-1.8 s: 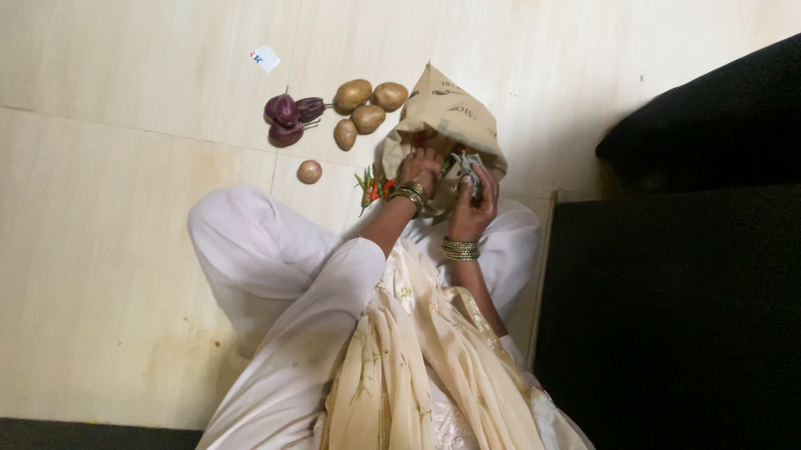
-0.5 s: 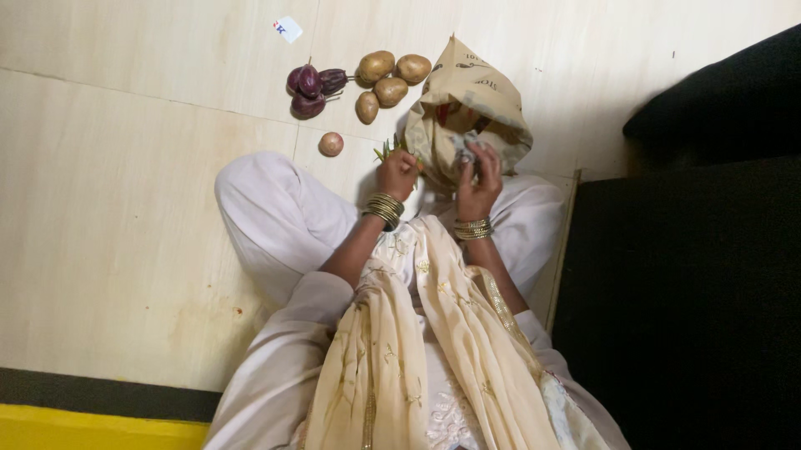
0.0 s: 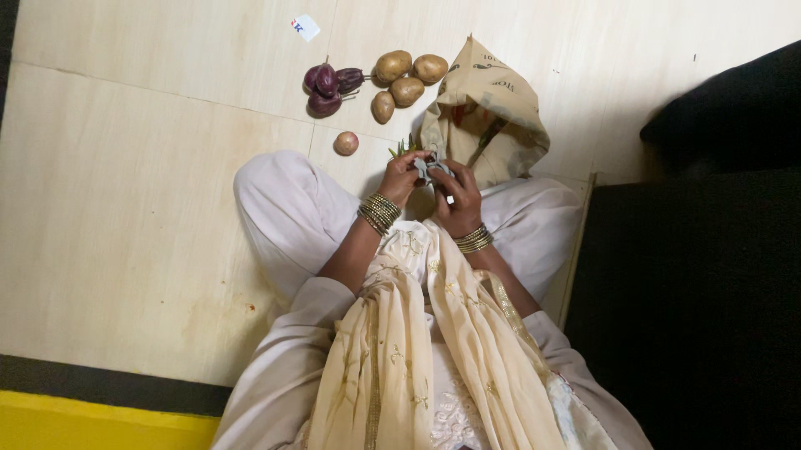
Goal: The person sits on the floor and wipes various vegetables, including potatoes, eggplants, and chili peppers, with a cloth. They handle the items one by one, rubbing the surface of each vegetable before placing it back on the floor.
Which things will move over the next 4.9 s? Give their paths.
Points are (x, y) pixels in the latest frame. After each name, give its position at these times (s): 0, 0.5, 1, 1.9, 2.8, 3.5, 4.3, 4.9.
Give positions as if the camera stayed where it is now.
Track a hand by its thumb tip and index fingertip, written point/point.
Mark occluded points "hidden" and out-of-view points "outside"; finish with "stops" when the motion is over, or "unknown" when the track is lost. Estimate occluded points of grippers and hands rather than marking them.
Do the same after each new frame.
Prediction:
beige printed bag: (486, 112) (486, 112) (480, 113) (501, 117) (494, 124) (494, 124) (494, 124) (504, 117)
small grey cloth: (434, 170) (470, 151) (510, 146) (495, 154) (433, 174) (444, 167) (516, 142) (549, 160)
thin dark green chili: (423, 157) (403, 154) hidden hidden hidden hidden hidden hidden
small green chili: hidden hidden hidden hidden (425, 174) (432, 170) (402, 143) hidden
left hand: (424, 171)/(430, 153) (410, 167)/(408, 163) (455, 154)/(435, 133) (475, 140)/(471, 147) (429, 183)/(433, 170) (434, 179)/(437, 169) (397, 146)/(398, 140) (480, 132)/(480, 129)
right hand: (444, 185)/(437, 167) (473, 162)/(474, 145) (517, 146)/(525, 135) (497, 166)/(505, 150) (446, 188)/(442, 171) (453, 177)/(450, 159) (520, 156)/(529, 142) (552, 165)/(564, 153)

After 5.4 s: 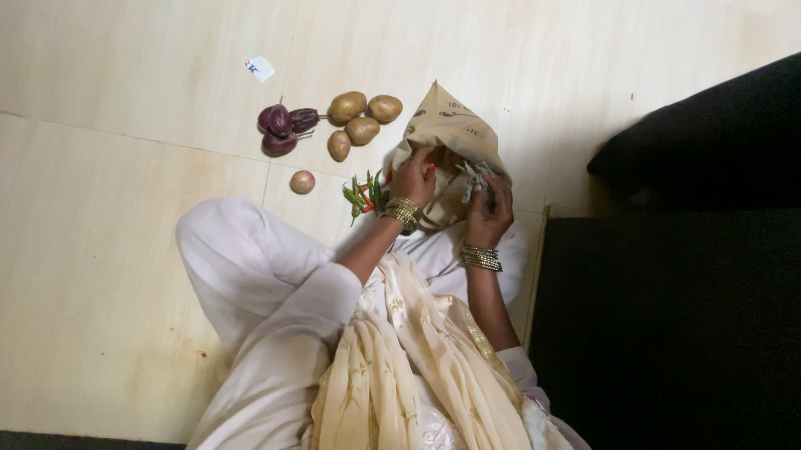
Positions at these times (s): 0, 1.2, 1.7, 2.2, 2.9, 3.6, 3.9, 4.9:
small grey cloth: (473, 179) (427, 188) (450, 180) (475, 175) (461, 175) (428, 197) (439, 197) (423, 192)
bright red chili: (429, 170) (410, 193) (384, 170) (372, 187) stops
slender greenish chili: hidden hidden hidden hidden hidden (412, 205) (401, 192) (412, 202)
left hand: (429, 171)/(429, 155) (418, 200)/(422, 187) (383, 179)/(383, 175) (435, 176)/(435, 171) (431, 165)/(438, 154) (419, 214)/(425, 202) (407, 196)/(407, 186) (418, 214)/(419, 206)
right hand: (482, 189)/(486, 176) (437, 203)/(433, 186) (455, 192)/(457, 176) (480, 185)/(489, 173) (464, 185)/(472, 171) (435, 212)/(433, 194) (437, 214)/(435, 197) (429, 210)/(425, 191)

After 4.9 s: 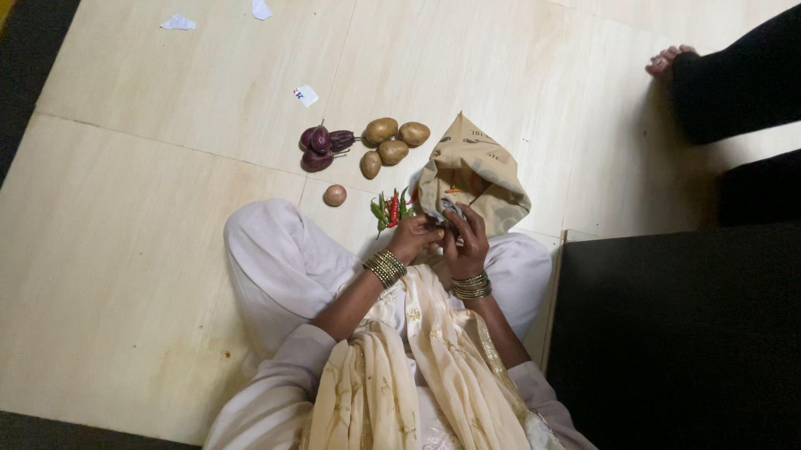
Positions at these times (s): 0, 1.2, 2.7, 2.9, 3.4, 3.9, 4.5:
small grey cloth: (447, 212) (483, 201) (445, 213) (437, 216) (463, 201) (483, 203) (495, 199)
left hand: (438, 235)/(440, 226) (482, 190)/(477, 182) (436, 217)/(438, 206) (430, 223)/(432, 212) (415, 205)/(419, 198) (450, 351)/(477, 326) (436, 240)/(436, 236)
right hand: (451, 231)/(449, 212) (488, 210)/(494, 197) (451, 222)/(452, 206) (449, 228)/(446, 215) (465, 215)/(465, 201) (489, 208)/(495, 196) (500, 204)/(508, 194)

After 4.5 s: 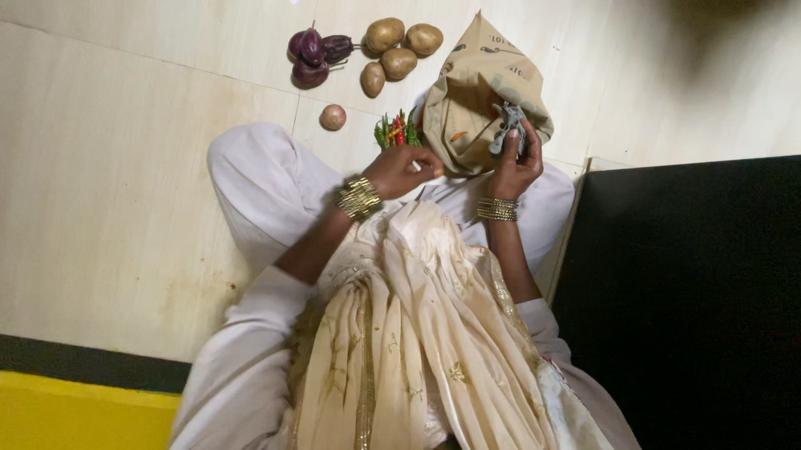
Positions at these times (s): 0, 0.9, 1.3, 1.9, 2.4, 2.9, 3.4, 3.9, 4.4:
small grey cloth: (507, 126) (467, 134) (476, 128) (519, 127) (504, 133) (515, 135) (524, 167) (451, 129) (444, 142)
left hand: (441, 173)/(441, 169) (457, 132)/(463, 121) (438, 141)/(442, 133) (473, 121)/(472, 114) (484, 137)/(486, 135) (452, 139)/(468, 112) (470, 120)/(472, 121) (422, 136)/(436, 115) (429, 143)/(441, 124)
right hand: (513, 132)/(523, 120) (473, 147)/(478, 127) (478, 142)/(481, 125) (522, 135)/(533, 122) (509, 140)/(519, 127) (523, 139)/(533, 129) (530, 172)/(541, 160) (461, 142)/(465, 122) (462, 163)/(459, 142)

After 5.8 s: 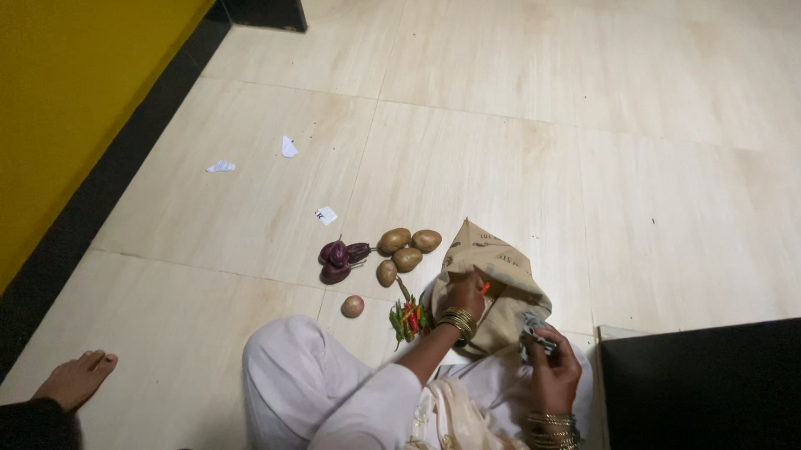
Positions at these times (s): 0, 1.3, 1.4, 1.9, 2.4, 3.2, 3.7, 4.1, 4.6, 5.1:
small grey cloth: (536, 333) (459, 334) (462, 325) (536, 319) (550, 322) (530, 321) (457, 337) (469, 323) (541, 322) (527, 320)
curved red chili: (484, 289) (440, 312) (440, 315) (404, 318) (372, 320) stops
green-brown chili: hidden hidden hidden hidden hidden (465, 290) (448, 320) (449, 310) hidden hidden
short orange-red chili: hidden hidden hidden hidden hidden (467, 311) (467, 311) (467, 311) (467, 311) (440, 308)
left hand: (479, 295)/(481, 287) (447, 313)/(453, 307) (447, 315)/(454, 309) (417, 299)/(410, 289) (495, 289)/(495, 279) (463, 303)/(463, 292) (448, 330)/(453, 314) (437, 322)/(444, 312) (454, 313)/(452, 303) (470, 310)/(472, 305)
right hand: (529, 341)/(535, 330) (462, 349)/(460, 325) (468, 342)/(466, 318) (537, 328)/(541, 308) (548, 331)/(559, 316) (524, 330)/(532, 313) (469, 351)/(464, 330) (476, 338)/(475, 316) (536, 327)/(543, 312) (523, 327)/(529, 310)

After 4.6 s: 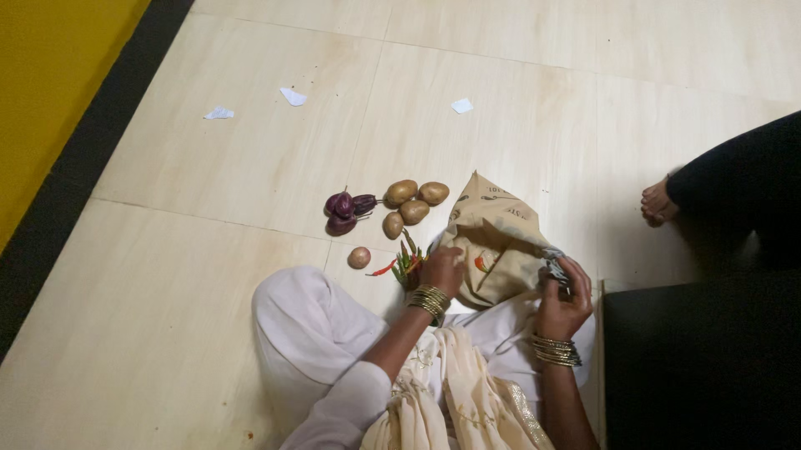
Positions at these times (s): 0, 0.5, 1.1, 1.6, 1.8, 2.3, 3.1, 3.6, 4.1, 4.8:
beige printed bag: (494, 241) (491, 239) (489, 234) (493, 236) (504, 234) (510, 231) (500, 236) stops
small grey cloth: (554, 269) (540, 267) (493, 266) (545, 251) (547, 237) (566, 240) (487, 263) (430, 287) (443, 278) (432, 283)
short orange-red chili: (481, 264) (452, 259) (421, 255) (406, 233) stops
red tomato: hidden hidden hidden hidden (517, 213) (498, 236) (465, 275) (420, 274) (429, 278) (420, 273)
left hand: (464, 263)/(461, 253) (479, 260)/(481, 255) (430, 255)/(428, 251) (471, 245)/(463, 225) (475, 214)/(470, 199) (485, 237)/(484, 230) (458, 261)/(468, 260) (418, 270)/(421, 261) (425, 281)/(430, 263) (415, 273)/(422, 260)
right hand: (549, 273)/(557, 259) (535, 274)/(543, 258) (495, 281)/(495, 261) (542, 247)/(547, 240) (555, 233)/(550, 228) (569, 241)/(580, 230) (489, 274)/(490, 254) (438, 305)/(433, 285) (451, 289)/(448, 272) (439, 303)/(435, 284)

